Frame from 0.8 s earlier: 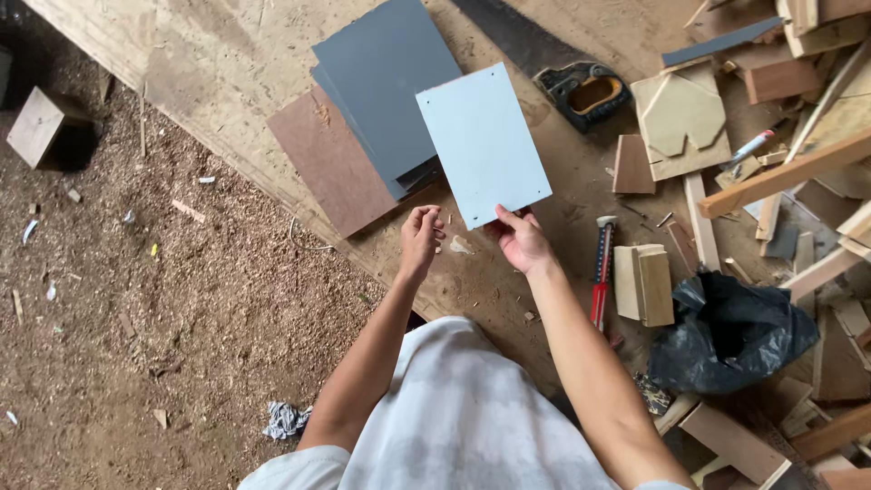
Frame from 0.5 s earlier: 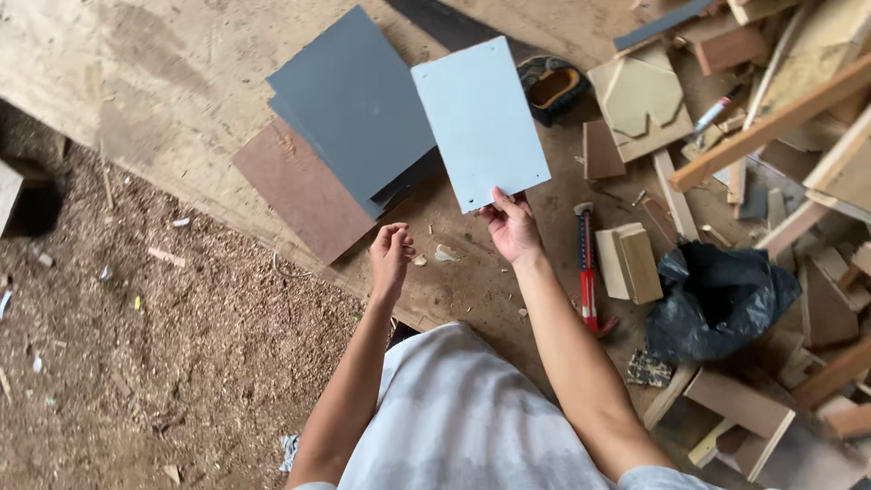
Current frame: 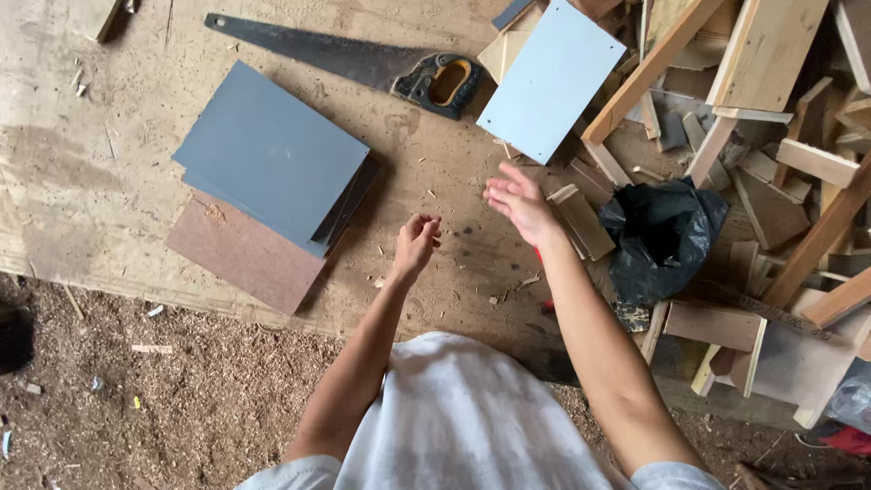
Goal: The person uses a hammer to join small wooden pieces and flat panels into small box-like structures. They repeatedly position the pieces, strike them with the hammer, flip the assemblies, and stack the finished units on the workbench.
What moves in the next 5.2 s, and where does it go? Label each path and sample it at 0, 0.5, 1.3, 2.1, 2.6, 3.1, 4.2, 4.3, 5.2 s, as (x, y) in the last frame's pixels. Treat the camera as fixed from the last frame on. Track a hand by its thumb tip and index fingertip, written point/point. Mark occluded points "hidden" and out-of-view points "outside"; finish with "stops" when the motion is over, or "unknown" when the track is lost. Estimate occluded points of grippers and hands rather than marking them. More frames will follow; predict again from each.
bundle of small pale wooden pieces: (582, 222) (565, 215) (439, 248) (424, 237) (421, 239) (431, 232) (425, 220) (423, 218) (396, 223)
left hand: (435, 221)/(439, 223) (443, 242)/(447, 246) (427, 233)/(430, 225) (419, 237)/(392, 214) (389, 234)/(417, 219) (397, 243)/(384, 224) (436, 233)/(411, 202) (438, 233)/(412, 203) (318, 255)/(321, 245)
right hand: (495, 190)/(499, 165) (560, 242)/(590, 194) (456, 254)/(453, 230) (438, 233)/(432, 224) (426, 241)/(422, 236) (425, 260)/(457, 217) (448, 245)/(449, 202) (447, 240)/(448, 200) (387, 170)/(397, 133)

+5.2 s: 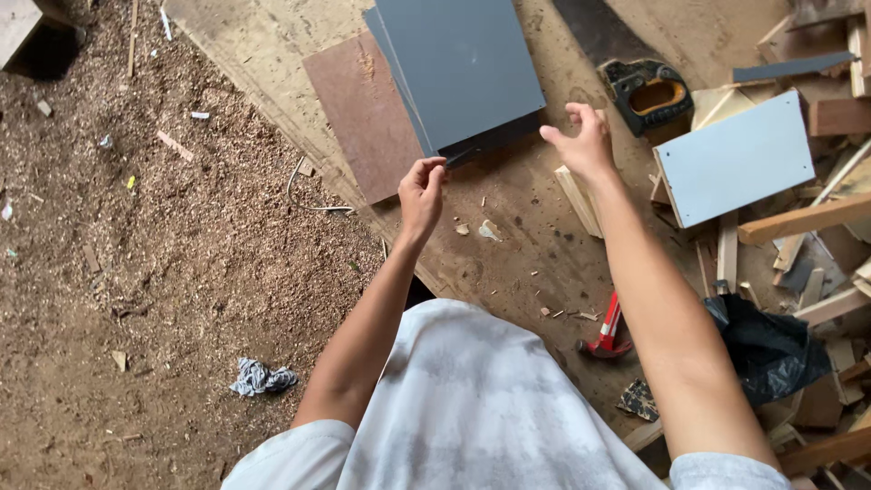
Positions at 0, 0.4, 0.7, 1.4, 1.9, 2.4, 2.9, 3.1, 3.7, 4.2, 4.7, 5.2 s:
stack of dark gray panels: (457, 61) (459, 59) (462, 53) (469, 76) (450, 91) (450, 110) (423, 144) (429, 136) (433, 151) (452, 153) (442, 160) (434, 161)
reddish-brown plywood panel: (361, 118) (361, 118) (361, 118) (373, 133) (363, 136) (355, 158) (340, 210) (348, 221) (317, 207) (317, 207) (329, 222) (326, 227)
left hand: (440, 165)/(445, 158) (417, 132)/(409, 128) (433, 126)/(424, 125) (402, 171)/(363, 171) (409, 182)/(383, 182) (387, 183)/(370, 191) (356, 223)/(362, 233) (353, 226)/(347, 232) (411, 190)/(385, 179) (376, 193)/(340, 189) (359, 195)/(349, 202) (355, 204)/(346, 212)
right hand: (545, 134)/(574, 109) (494, 93)/(543, 66) (493, 105)/(535, 80) (491, 128)/(542, 102) (463, 146)/(489, 144) (462, 170)/(486, 154) (451, 193)/(474, 159) (475, 179)/(490, 142) (473, 180)/(485, 129) (477, 172)/(505, 130) (403, 192)/(437, 114) (397, 210)/(400, 140)

